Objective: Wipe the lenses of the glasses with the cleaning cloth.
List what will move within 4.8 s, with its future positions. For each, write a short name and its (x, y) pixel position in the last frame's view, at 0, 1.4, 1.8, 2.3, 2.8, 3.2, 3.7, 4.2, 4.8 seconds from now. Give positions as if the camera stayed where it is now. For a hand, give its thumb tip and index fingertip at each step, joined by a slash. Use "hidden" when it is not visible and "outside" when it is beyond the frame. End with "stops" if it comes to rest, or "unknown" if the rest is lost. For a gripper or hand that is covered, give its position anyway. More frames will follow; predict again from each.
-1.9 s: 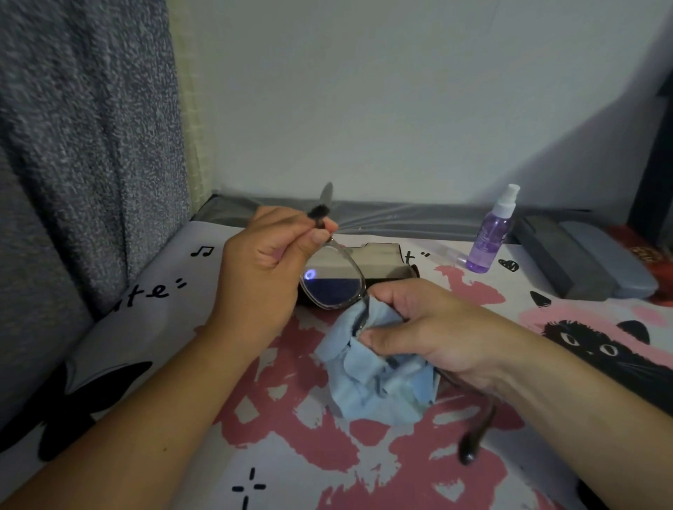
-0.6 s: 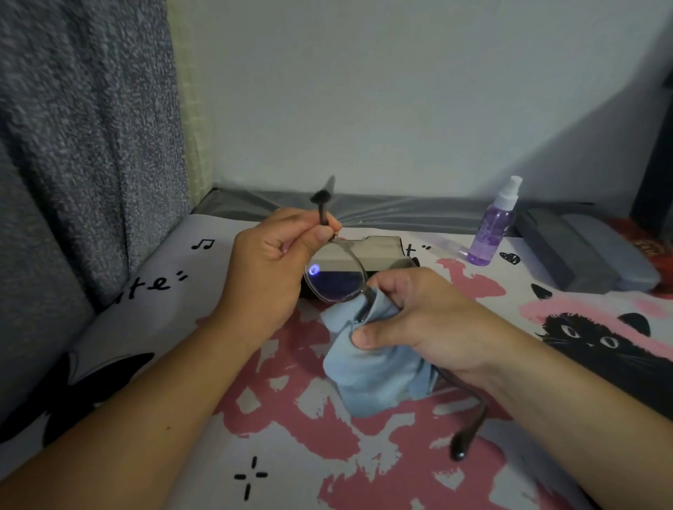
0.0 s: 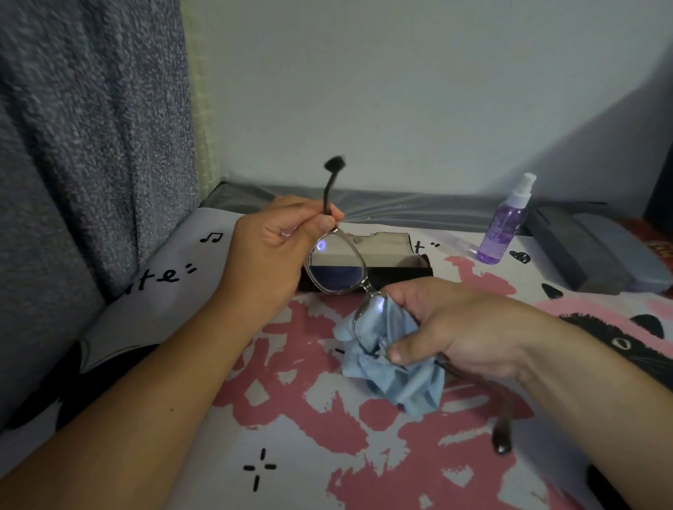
clear-framed glasses: (367, 285) (376, 279) (366, 282) (378, 288) (376, 279) (369, 287) (368, 268) (375, 291) (378, 351)
light blue cleaning cloth: (391, 358) (386, 345) (399, 361) (392, 352) (399, 348) (390, 360) (389, 336) (397, 364) (396, 358)
left hand: (326, 215)/(340, 207) (326, 215)/(341, 211) (317, 211)/(333, 204) (336, 225)/(355, 220) (344, 227)/(359, 222) (322, 213)/(338, 206) (315, 209)/(329, 203) (329, 223)/(346, 217) (381, 258)/(397, 256)
right hand: (391, 366)/(366, 341) (372, 316)/(366, 314) (389, 357)/(366, 343) (375, 301)/(367, 321) (371, 292)/(373, 314) (388, 374)/(362, 348) (377, 284)/(372, 306) (367, 337)/(368, 332) (388, 342)/(351, 330)

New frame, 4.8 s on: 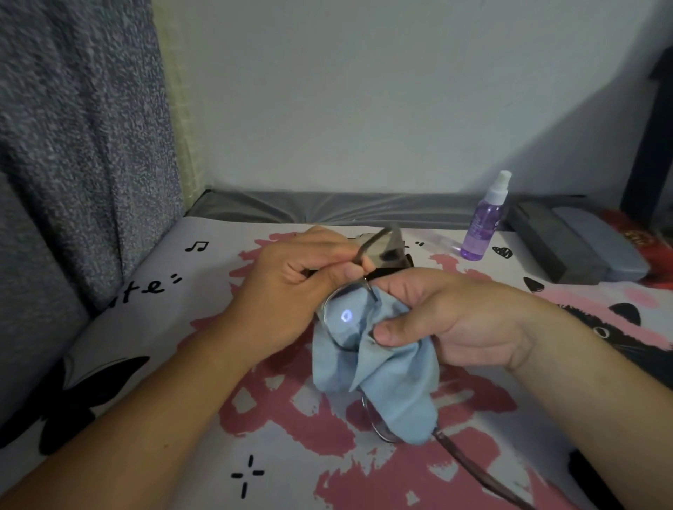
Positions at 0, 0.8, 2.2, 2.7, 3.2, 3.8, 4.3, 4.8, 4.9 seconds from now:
clear-framed glasses: (361, 352) (373, 354) (400, 319) (397, 355) (390, 376) (403, 337) (374, 292) (341, 258) (348, 258)
light blue cleaning cloth: (379, 358) (373, 356) (412, 232) (359, 334) (359, 333) (363, 299) (419, 250) (378, 264) (382, 269)
left hand: (360, 260)/(375, 258) (366, 261)/(375, 258) (352, 245)/(367, 236) (361, 259)/(377, 260) (362, 267)/(379, 259) (351, 252)/(371, 242) (316, 224)/(328, 212) (278, 202)/(285, 190) (287, 205)/(294, 193)
right hand: (371, 343)/(334, 332) (337, 331)/(329, 314) (420, 200)/(396, 198) (331, 331)/(328, 306) (360, 356)/(329, 339) (359, 276)/(345, 280) (415, 241)/(412, 246) (409, 240)/(371, 233) (397, 267)/(366, 241)

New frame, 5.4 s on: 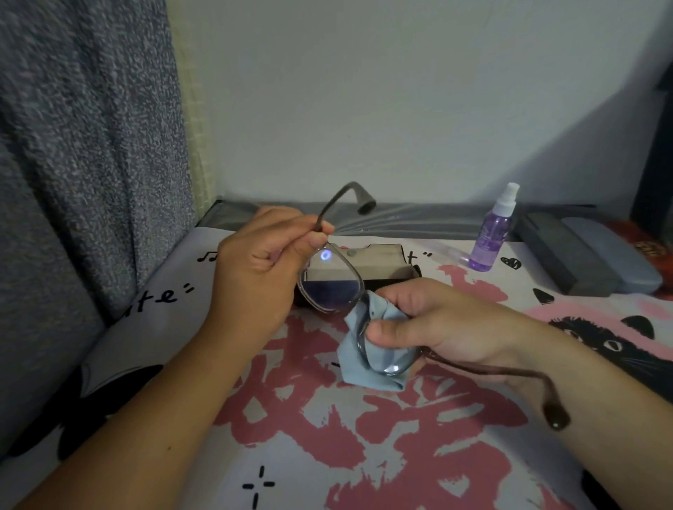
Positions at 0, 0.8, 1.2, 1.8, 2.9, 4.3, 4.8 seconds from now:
clear-framed glasses: (365, 297) (359, 296) (360, 292) (402, 368) (419, 344) (313, 224) (349, 231)
light blue cleaning cloth: (374, 347) (362, 343) (372, 333) (381, 355) (384, 314) (428, 312) (388, 340)
left hand: (317, 231)/(325, 219) (315, 231)/(326, 223) (314, 228)/(324, 220) (371, 267)/(382, 261) (381, 266)/(395, 259) (234, 192)/(243, 182) (259, 207)/(271, 195)
right hand: (364, 340)/(355, 339) (354, 335)/(347, 334) (367, 297)/(346, 313) (344, 335)/(355, 325) (357, 289)/(371, 238) (389, 286)/(400, 296) (422, 223)/(426, 205)

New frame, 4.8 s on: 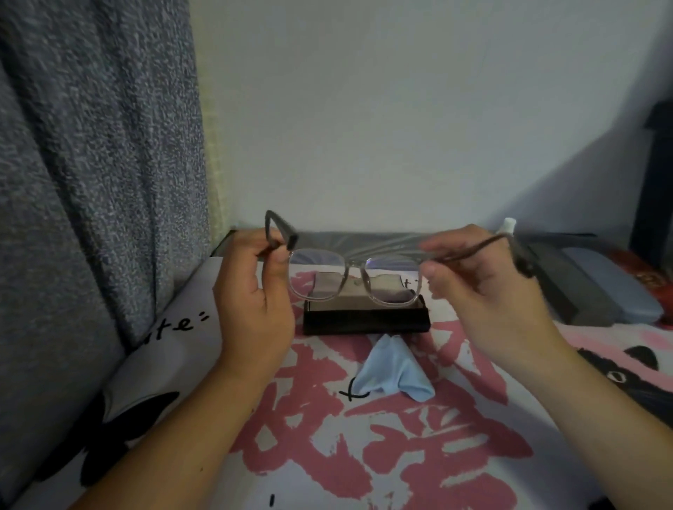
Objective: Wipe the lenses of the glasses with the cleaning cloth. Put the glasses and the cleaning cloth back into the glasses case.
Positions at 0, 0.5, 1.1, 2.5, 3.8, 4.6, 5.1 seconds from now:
clear-framed glasses: (355, 268) (377, 257) (379, 275) (529, 376) (550, 384) stops
light blue cleaning cloth: (392, 371) (392, 371) (392, 371) (396, 382) (407, 339) (421, 369) (371, 491)
left hand: (274, 245)/(285, 235) (295, 247)/(303, 238) (317, 262)/(316, 226) (392, 337)/(402, 333) (350, 313)/(379, 312) (369, 295)/(364, 268) (302, 494)/(352, 464)
right hand: (423, 259)/(426, 244) (453, 240)/(448, 238) (454, 246)/(454, 221) (632, 435)/(597, 421) (466, 286)/(466, 306) (462, 239)/(451, 262) outside

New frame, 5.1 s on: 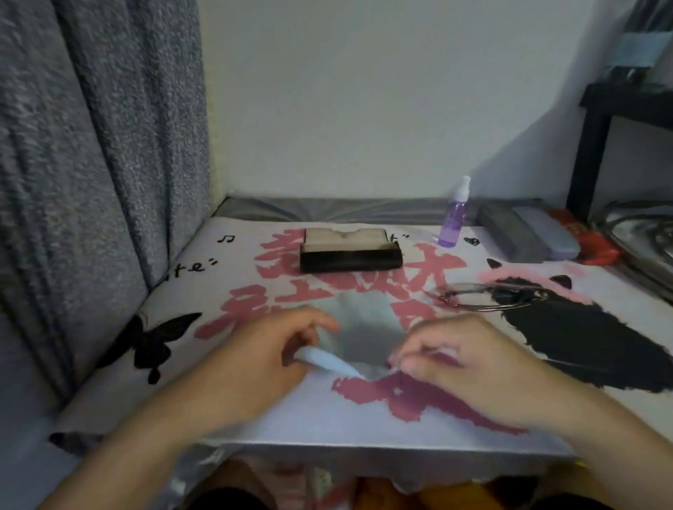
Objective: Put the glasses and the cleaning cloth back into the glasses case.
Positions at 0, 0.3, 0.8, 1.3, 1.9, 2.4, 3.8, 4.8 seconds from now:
light blue cleaning cloth: (355, 334) (349, 344) (345, 324) (347, 325) (361, 336) (346, 328) (346, 255) hidden
left hand: (306, 364)/(343, 331) (324, 387)/(324, 392) (304, 299)/(282, 310) (313, 305)/(304, 285) (348, 355)/(342, 359) (307, 312)/(312, 322) (320, 256)/(328, 257) (378, 279)/(383, 256)
right hand: (398, 365)/(391, 374) (404, 378)/(392, 385) (368, 288)/(365, 294) (375, 289)/(371, 275) (378, 356)/(380, 358) (374, 309)/(372, 314) (391, 249)/(371, 260) (509, 317)/(498, 302)

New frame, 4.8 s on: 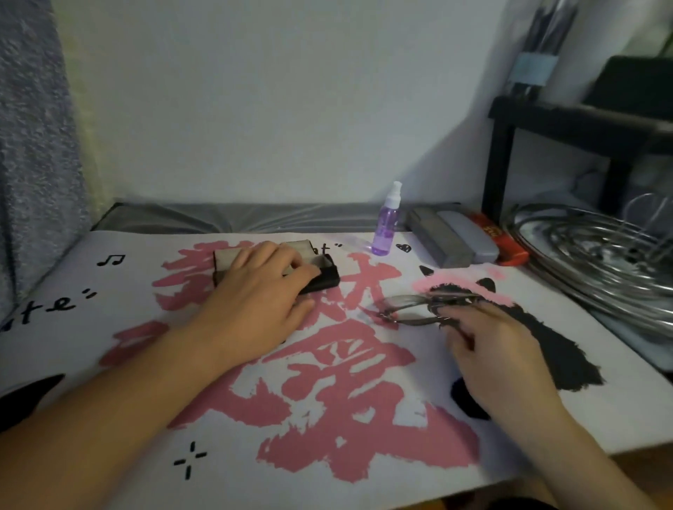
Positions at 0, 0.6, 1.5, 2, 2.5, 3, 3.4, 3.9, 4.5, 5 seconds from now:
clear-framed glasses: (426, 309) (430, 290) (258, 272) (242, 285) (244, 294) (246, 275) (246, 275) hidden hidden hidden
black glasses case with beige lining: (282, 265) (288, 276) (273, 298) (269, 300) (263, 300) (278, 295) (254, 290) (248, 292) (142, 226) (129, 226)
left hand: (312, 301)/(316, 273) (280, 302)/(293, 288) (200, 249)/(220, 248) (217, 253)/(236, 240) (254, 262)/(244, 246) (273, 277)/(248, 245) (216, 233)/(234, 257) (269, 261)/(238, 258) (176, 246)/(146, 215) (148, 258)/(118, 228)
right hand: (450, 331)/(438, 315) (456, 313)/(441, 307) (275, 270)/(273, 266) (265, 271)/(263, 281) (294, 284)/(254, 289) (307, 242)/(307, 237) (308, 211)/(284, 223) (300, 226)/(278, 239) (298, 236)/(281, 259) (295, 239)/(281, 262)

